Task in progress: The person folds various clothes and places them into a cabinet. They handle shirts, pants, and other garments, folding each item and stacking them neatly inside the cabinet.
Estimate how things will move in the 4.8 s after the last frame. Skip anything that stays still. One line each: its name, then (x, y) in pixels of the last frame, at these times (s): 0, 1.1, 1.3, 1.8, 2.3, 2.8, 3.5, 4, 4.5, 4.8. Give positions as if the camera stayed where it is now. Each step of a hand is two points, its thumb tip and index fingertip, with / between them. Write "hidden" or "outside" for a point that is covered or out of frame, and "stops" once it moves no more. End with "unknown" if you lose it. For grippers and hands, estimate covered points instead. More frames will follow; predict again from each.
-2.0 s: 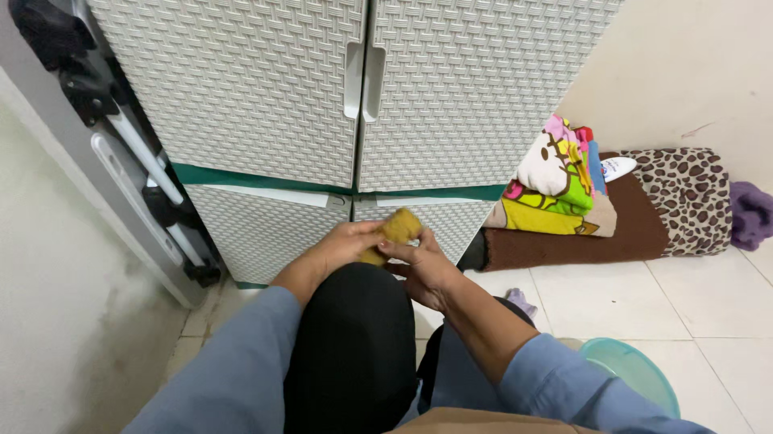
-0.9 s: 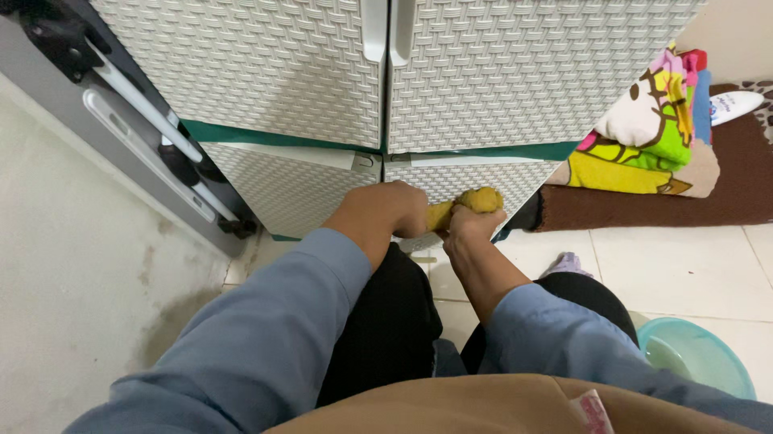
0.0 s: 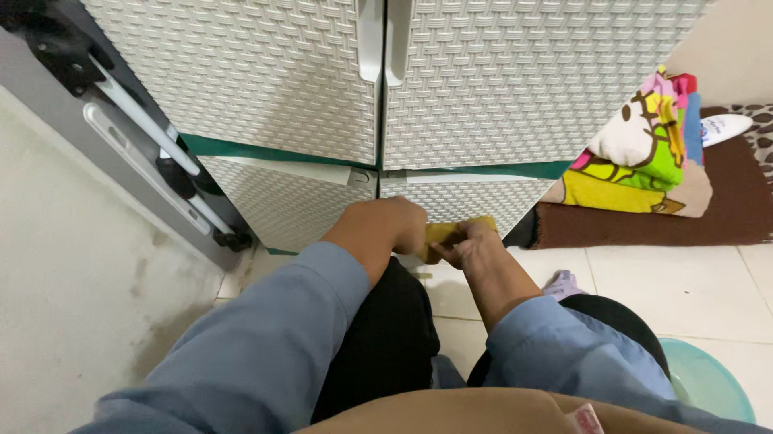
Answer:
yellow cleaning cloth: (457, 234) (432, 250) (422, 246) (422, 221) (467, 206) (491, 237) (487, 191) (478, 217) (401, 198) (335, 204)
left hand: (416, 255)/(404, 241) (386, 232)/(392, 230) (385, 233)/(390, 230) (394, 238)/(392, 228) (394, 237)/(399, 230) (394, 236)/(401, 234) (404, 232)/(406, 221) (472, 191)/(457, 191) (408, 209)/(390, 151) (327, 216)/(309, 191)
right hand: (459, 225)/(450, 228) (436, 244)/(427, 246) (427, 238)/(413, 240) (428, 217)/(413, 220) (488, 197)/(483, 201) (504, 236)/(502, 243) (500, 187)/(525, 182) (491, 206)/(490, 202) (418, 190)/(403, 163) (360, 205)/(343, 186)

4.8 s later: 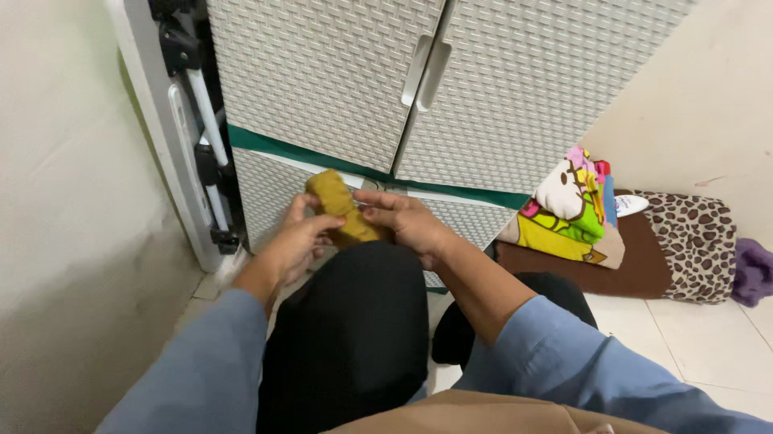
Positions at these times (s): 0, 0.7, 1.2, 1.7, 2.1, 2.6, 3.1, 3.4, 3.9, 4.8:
yellow cleaning cloth: (343, 211) (280, 256) (299, 202) (257, 223) (273, 187) (299, 208) (348, 208) (294, 195) (332, 239) (323, 277)
left hand: (335, 221)/(318, 199) (279, 252)/(259, 259) (305, 197)/(279, 194) (252, 216)/(230, 228) (279, 186)/(245, 185) (305, 215)/(272, 191) (346, 202)/(345, 181) (291, 197)/(285, 166) (327, 247)/(321, 215) (318, 274)/(316, 276)
right hand: (368, 212)/(354, 196) (351, 235)/(341, 234) (353, 229)/(346, 229) (353, 235)/(348, 237) (349, 236)/(348, 240) (360, 244)/(354, 244) (362, 237)/(361, 246) (364, 236)/(358, 237) (364, 237)/(356, 238) (371, 234)/(368, 237)

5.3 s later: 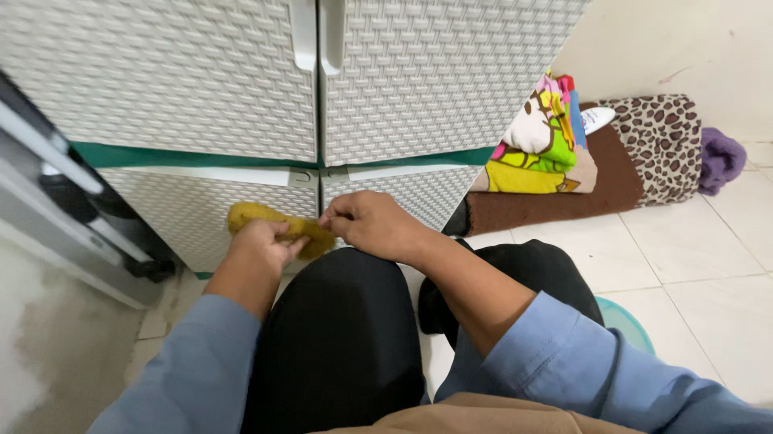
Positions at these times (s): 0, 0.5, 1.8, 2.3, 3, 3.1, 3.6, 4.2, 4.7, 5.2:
yellow cleaning cloth: (283, 228) (218, 111) outside (428, 123) (355, 130) (347, 155) (438, 101) (466, 118) (389, 138) outside
left hand: (282, 224)/(281, 220) (202, 112)/(204, 68) (268, 75)/outside (270, 79)/outside (277, 80)/outside (278, 81)/outside (276, 98)/outside (302, 97)/outside (323, 99)/outside (267, 88)/outside
right hand: (329, 225)/(326, 225) (284, 124)/(296, 52) (486, 21)/outside (436, 153)/(443, 108) (379, 151)/(373, 117) (372, 161)/(362, 126) (435, 107)/(483, 76) (464, 113)/(519, 101) (393, 143)/(414, 105) (465, 3)/outside

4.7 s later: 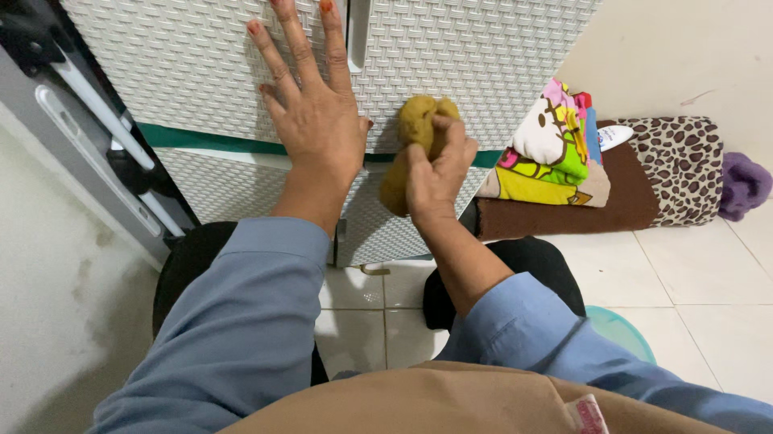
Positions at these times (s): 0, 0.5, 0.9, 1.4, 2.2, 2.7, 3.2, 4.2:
yellow cleaning cloth: (417, 145) (491, 31) (373, 5) (375, 143) (374, 125) (438, 234) (405, 205) (414, 236)
left hand: (362, 110)/(324, 9) (319, 100)/(316, 7) (321, 99)/outside (326, 102)/outside (332, 100)/outside (330, 92)/outside (339, 87)/outside (340, 82)/(297, 4)
right hand: (420, 150)/(439, 117) (485, 34)/outside (383, 52)/outside (385, 168)/(373, 138) (385, 154)/(371, 139) (439, 222)/(444, 223) (408, 196)/(406, 197) (421, 229)/(418, 231)

